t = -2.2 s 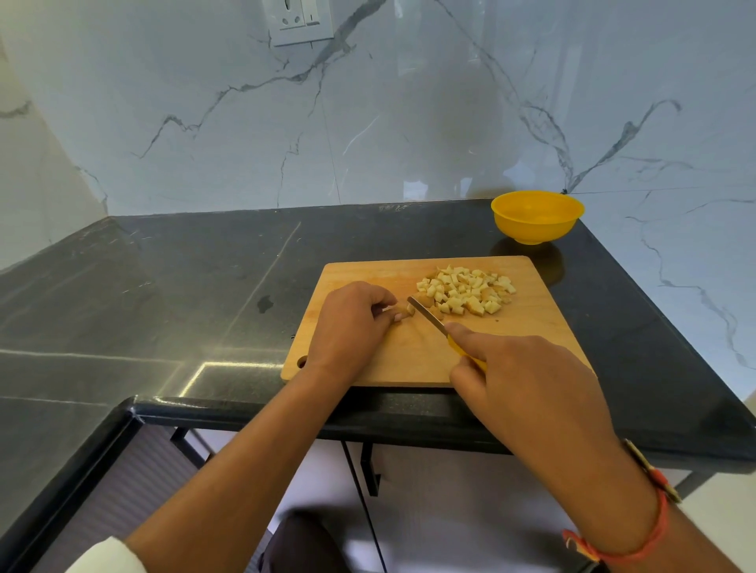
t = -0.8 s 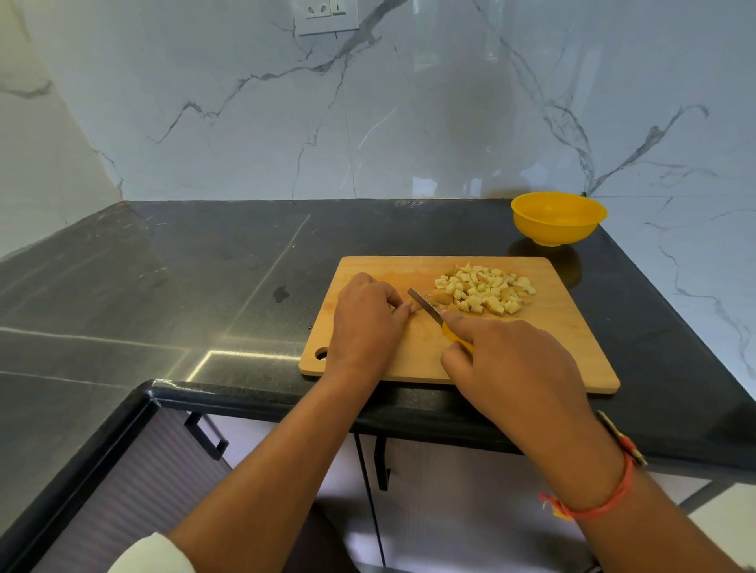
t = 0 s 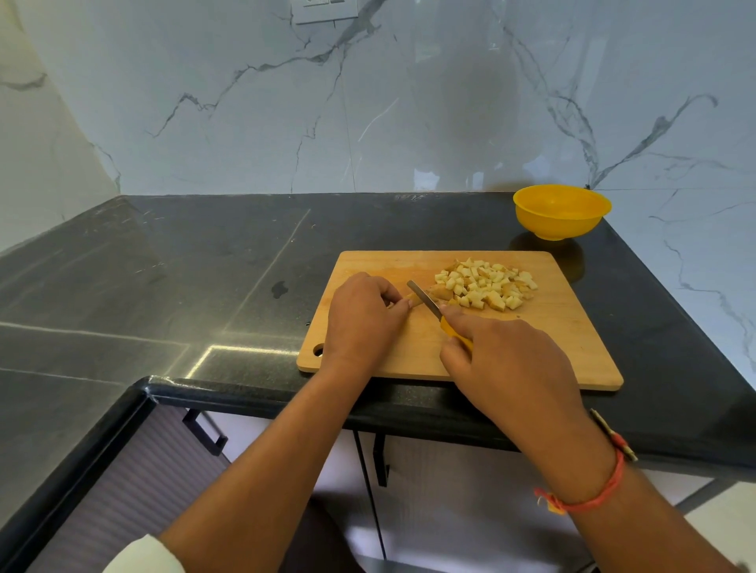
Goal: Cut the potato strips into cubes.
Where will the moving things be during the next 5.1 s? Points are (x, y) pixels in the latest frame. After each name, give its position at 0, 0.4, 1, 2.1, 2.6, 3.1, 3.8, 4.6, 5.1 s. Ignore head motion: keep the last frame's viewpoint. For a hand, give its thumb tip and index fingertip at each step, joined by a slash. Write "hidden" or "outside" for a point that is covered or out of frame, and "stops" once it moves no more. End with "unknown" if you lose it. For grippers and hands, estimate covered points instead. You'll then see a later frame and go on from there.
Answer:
yellow-handled knife: (442, 317) (452, 330) (430, 309) (429, 319) (456, 342) (424, 319) (460, 320) (472, 294) (467, 297)
potato strip: hidden hidden hidden hidden hidden hidden hidden (386, 296) (376, 285)
left hand: (411, 293)/(403, 295) (412, 292)/(403, 299) (403, 294)/(404, 295) (396, 296)/(396, 288) (400, 294)/(396, 287) (393, 298)/(395, 291) (390, 295)/(393, 286) (399, 246)/(403, 238) (388, 299)/(376, 265)
right hand: (445, 323)/(436, 281) (459, 334)/(443, 292) (435, 319)/(423, 280) (434, 324)/(420, 285) (466, 349)/(446, 300) (430, 328)/(416, 287) (469, 336)/(451, 284) (474, 312)/(472, 272) (466, 318)/(465, 276)

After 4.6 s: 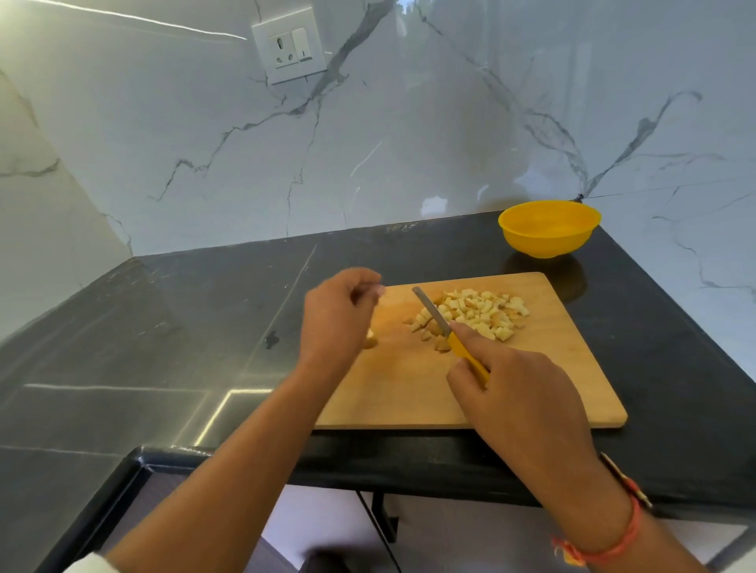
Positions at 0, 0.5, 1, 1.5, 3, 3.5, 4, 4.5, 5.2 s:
yellow-handled knife: (450, 334) (445, 338) (443, 338) (404, 344) (423, 383) (425, 352) (430, 345) (433, 344) (431, 352)
potato strip: (370, 340) (359, 329) (384, 328) (386, 334) (383, 333) (384, 334) (373, 337) hidden hidden
left hand: (377, 288)/(381, 279) (373, 342)/(361, 306) (399, 341)/(380, 303) (392, 339)/(380, 323) (391, 342)/(384, 321) (393, 340)/(391, 312) (378, 338)/(371, 332) (394, 328)/(405, 316) (396, 336)/(397, 328)
right hand: (452, 353)/(449, 310) (444, 361)/(442, 315) (442, 361)/(440, 316) (408, 354)/(397, 314) (435, 393)/(410, 340) (430, 364)/(419, 318) (433, 363)/(428, 323) (435, 361)/(435, 316) (436, 368)/(426, 323)

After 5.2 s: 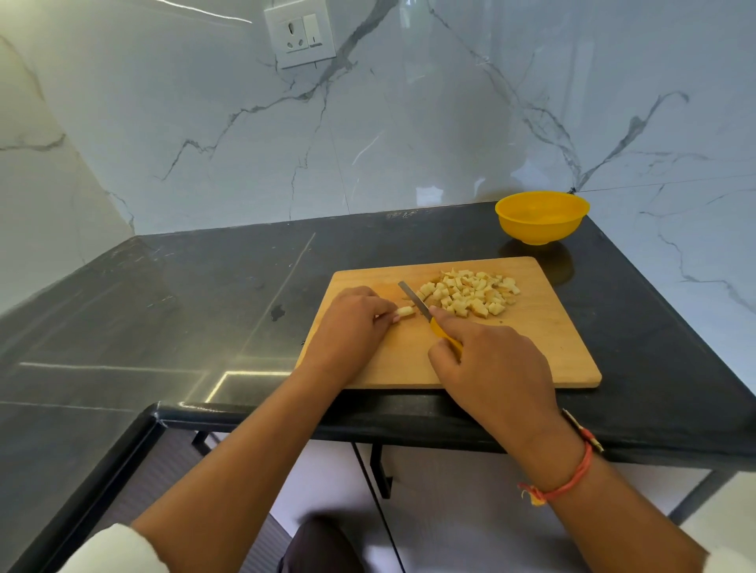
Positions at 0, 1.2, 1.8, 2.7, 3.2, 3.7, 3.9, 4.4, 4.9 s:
yellow-handled knife: (431, 319) (415, 323) (422, 324) (406, 323) (434, 340) (457, 294) (461, 294) (446, 303) (437, 313)
potato strip: hidden hidden hidden hidden hidden hidden hidden (367, 307) (404, 312)
potato strip: (404, 312) (403, 311) (402, 309) (399, 309) (398, 312) (419, 302) (424, 298) hidden hidden
left hand: (397, 309)/(398, 302) (392, 308)/(393, 304) (388, 309)/(388, 307) (385, 309)/(386, 308) (388, 308)/(387, 306) (422, 301)/(415, 289) (424, 298)/(420, 283) (370, 307)/(362, 302) (405, 310)/(404, 303)
right hand: (435, 332)/(427, 294) (420, 329)/(410, 293) (429, 334)/(416, 290) (409, 332)/(399, 295) (442, 350)/(424, 307) (460, 308)/(455, 271) (464, 309)/(460, 273) (452, 316)/(448, 279) (442, 326)/(434, 288)

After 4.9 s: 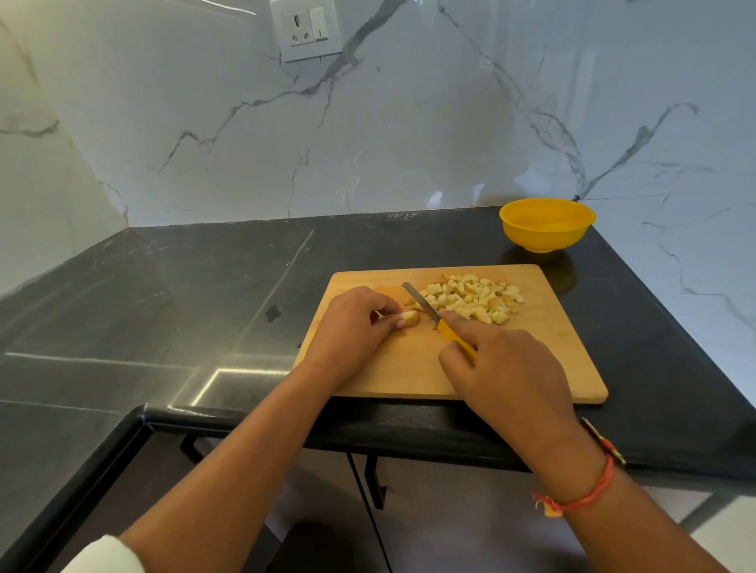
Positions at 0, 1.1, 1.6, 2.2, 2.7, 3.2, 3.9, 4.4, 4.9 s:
yellow-handled knife: (439, 321) (453, 362) (418, 331) (446, 355) (405, 335) (408, 332) (430, 355) (400, 335) (424, 361)
left hand: (406, 316)/(404, 308) (401, 317)/(399, 310) (394, 316)/(392, 312) (393, 316)/(390, 313) (388, 315)/(391, 314) (389, 315)/(390, 314) (390, 315)/(392, 314) (383, 316)/(384, 317) (382, 317)/(382, 317)
right hand: (445, 335)/(438, 295) (465, 368)/(443, 319) (422, 339)/(410, 298) (454, 365)/(434, 313) (409, 344)/(400, 303) (416, 344)/(406, 301) (440, 365)/(423, 316) (403, 344)/(394, 305) (431, 370)/(414, 322)

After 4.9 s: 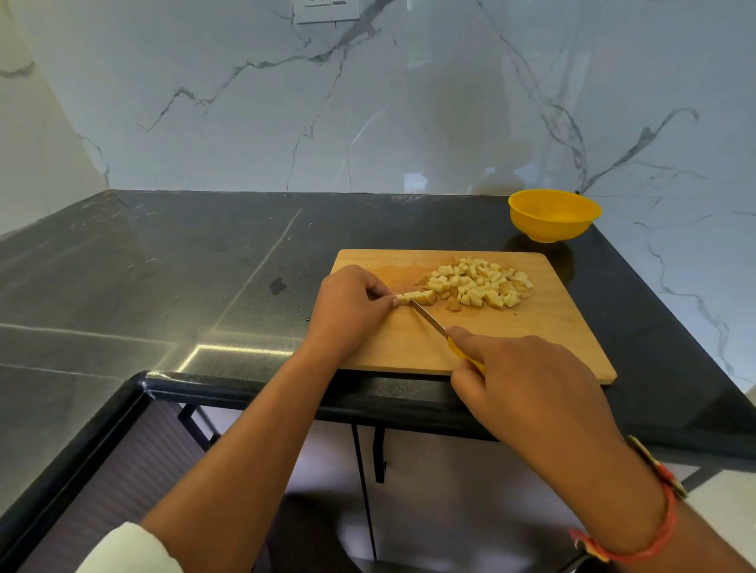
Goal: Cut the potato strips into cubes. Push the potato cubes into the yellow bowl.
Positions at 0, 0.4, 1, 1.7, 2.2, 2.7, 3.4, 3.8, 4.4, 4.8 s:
yellow-handled knife: (448, 337) (418, 315) (436, 338) (490, 272) (526, 288) (534, 259) (574, 216) (615, 177) (607, 217) (602, 202)
wooden cutting board: (450, 311) (450, 311) (450, 311) (450, 311) (450, 311) (451, 297) (470, 266) (506, 220) (499, 218) (490, 226)
pile of potato cubes: (476, 285) (476, 285) (476, 285) (476, 285) (476, 285) (476, 285) (476, 285) (526, 220) (507, 241) (493, 249)
potato strip: (412, 298) (411, 298) (412, 298) (419, 297) (419, 297) (419, 297) (419, 297) (471, 242) (464, 236) (454, 243)
left hand: (396, 294)/(395, 295) (392, 295)/(394, 296) (394, 294)/(393, 296) (347, 277)/(363, 261) (372, 294)/(333, 276) (373, 270)/(341, 285) (352, 214)/(362, 227) (396, 175)/(406, 190) (399, 175)/(407, 191) (390, 180)/(399, 195)
right hand: (456, 345)/(439, 298) (425, 322)/(413, 283) (446, 347)/(429, 300) (502, 291)/(495, 271) (544, 300)/(545, 296) (558, 272)/(553, 289) (600, 232)/(584, 246) (669, 182)/(648, 182) (659, 221)/(647, 218) (648, 201)/(639, 205)

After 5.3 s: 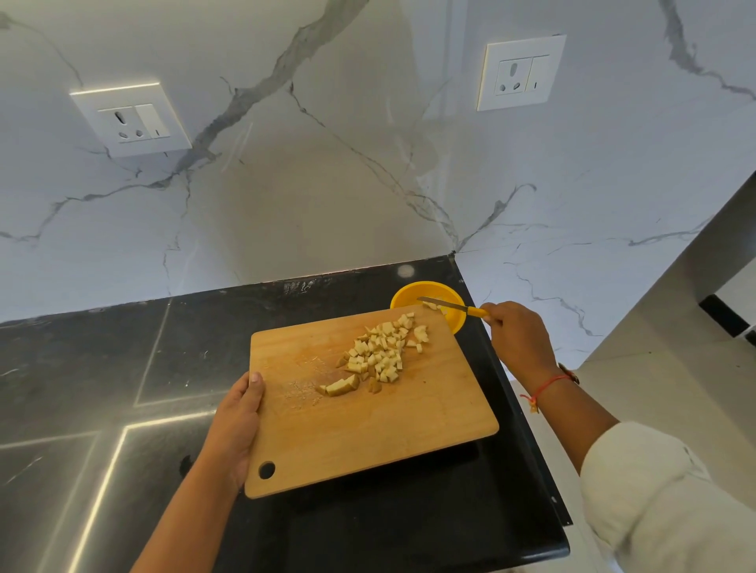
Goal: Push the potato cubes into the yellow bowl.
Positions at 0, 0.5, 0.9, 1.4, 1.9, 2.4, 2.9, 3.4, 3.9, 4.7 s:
yellow-handled knife: (457, 307) (449, 349) (448, 323) (452, 307) (446, 322) (448, 319) (450, 329) (449, 309) (453, 361) (456, 301)
wooden cutting board: (361, 395) (359, 388) (359, 394) (366, 397) (374, 395) (373, 394) (378, 392) (375, 388) (375, 382) (377, 390)
potato strip: (339, 386) (337, 379) (337, 385) (342, 387) (350, 384) (349, 383) (353, 382) (351, 378) (351, 371) (352, 382)
left hand: (258, 372)/(271, 373) (255, 367)/(267, 368) (254, 371)/(268, 371) (261, 368)/(275, 369) (270, 363)/(284, 363) (269, 360)/(282, 361) stops
right hand: (487, 313)/(486, 308) (481, 352)/(474, 347) (481, 327)/(474, 323) (482, 313)/(477, 314) (477, 326)/(471, 331) (478, 328)/(471, 330) (481, 334)/(475, 340) (478, 320)/(472, 321) (490, 367)/(483, 355) (486, 305)/(483, 312)

